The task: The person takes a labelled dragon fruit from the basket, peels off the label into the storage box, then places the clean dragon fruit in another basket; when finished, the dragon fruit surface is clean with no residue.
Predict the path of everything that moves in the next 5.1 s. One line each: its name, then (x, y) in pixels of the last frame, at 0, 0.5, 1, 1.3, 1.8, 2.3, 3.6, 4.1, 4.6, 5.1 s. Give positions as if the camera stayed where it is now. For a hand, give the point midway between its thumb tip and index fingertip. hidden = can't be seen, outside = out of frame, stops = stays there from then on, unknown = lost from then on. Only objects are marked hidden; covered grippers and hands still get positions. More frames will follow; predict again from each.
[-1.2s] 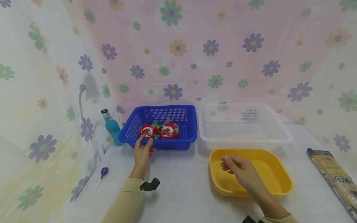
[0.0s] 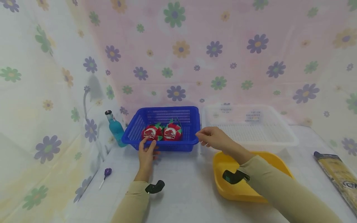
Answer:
red dragon fruit with green tips: (173, 132) (173, 132) (173, 132) (173, 132) (172, 133) (172, 132) (172, 132) (173, 127) (176, 126) (184, 142)
round red and white label: (170, 133) (170, 133) (170, 133) (170, 133) (170, 134) (170, 133) (169, 133) (171, 125) (177, 126) (186, 142)
right hand: (201, 136) (193, 124) (182, 124) (179, 127) (176, 128) (173, 129) (173, 129) (173, 121) (178, 121) (187, 136)

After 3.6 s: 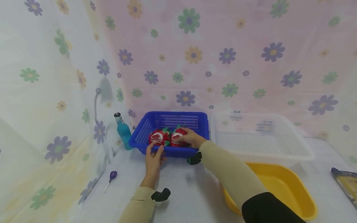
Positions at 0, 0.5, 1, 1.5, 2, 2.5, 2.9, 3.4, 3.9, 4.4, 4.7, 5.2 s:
red dragon fruit with green tips: (180, 138) (181, 132) (185, 132) (193, 148) (200, 159) (203, 170) (205, 177) (203, 190) (197, 188) (194, 186) stops
round red and white label: (177, 138) (179, 130) (186, 131) (195, 149) (205, 161) (208, 173) (211, 181) (208, 192) (199, 189) (195, 188) stops
left hand: (162, 144) (161, 144) (161, 144) (162, 145) (161, 144) (162, 145) (162, 145) (162, 145) (162, 145) (161, 148) (180, 167) (195, 181)
right hand: (181, 134) (182, 126) (187, 127) (196, 143) (205, 154) (208, 166) (210, 172) (205, 185) (198, 184) (195, 182) (194, 182) (193, 179)

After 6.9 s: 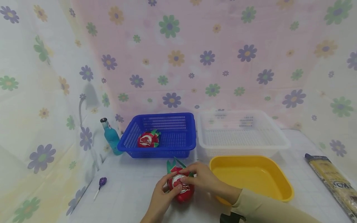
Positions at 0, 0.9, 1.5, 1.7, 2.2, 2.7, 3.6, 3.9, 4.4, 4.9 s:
right hand: (183, 177) (182, 179) (183, 182) (183, 182) (184, 181) (186, 182) stops

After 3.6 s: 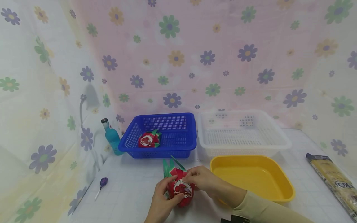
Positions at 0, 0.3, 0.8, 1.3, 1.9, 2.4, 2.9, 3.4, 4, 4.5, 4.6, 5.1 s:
round red and white label: (182, 188) (182, 188) (182, 187) (183, 187) (184, 185) (200, 175) (226, 173) (224, 175) stops
right hand: (187, 183) (187, 182) (187, 181) (188, 181) (189, 179) (206, 168) (229, 167) (228, 169) (228, 173) stops

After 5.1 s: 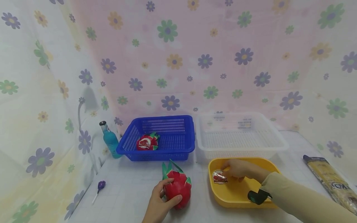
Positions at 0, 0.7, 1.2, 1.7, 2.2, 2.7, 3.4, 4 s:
red dragon fruit with green tips: (178, 189) (179, 190) (179, 191) (179, 191) (181, 193) (181, 192) (184, 193) (184, 193)
right hand: (225, 175) (225, 180) (225, 179) (232, 160) (261, 148) (268, 147) (266, 145) (265, 144)

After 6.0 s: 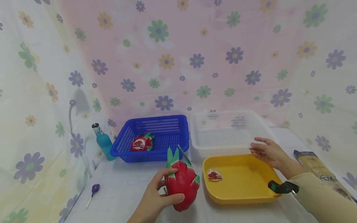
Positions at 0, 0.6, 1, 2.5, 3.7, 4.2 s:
red dragon fruit with green tips: (182, 185) (184, 160) (189, 145) (235, 119) (239, 122) (240, 125)
left hand: (182, 180) (185, 157) (193, 141) (242, 115) (247, 120) (248, 123)

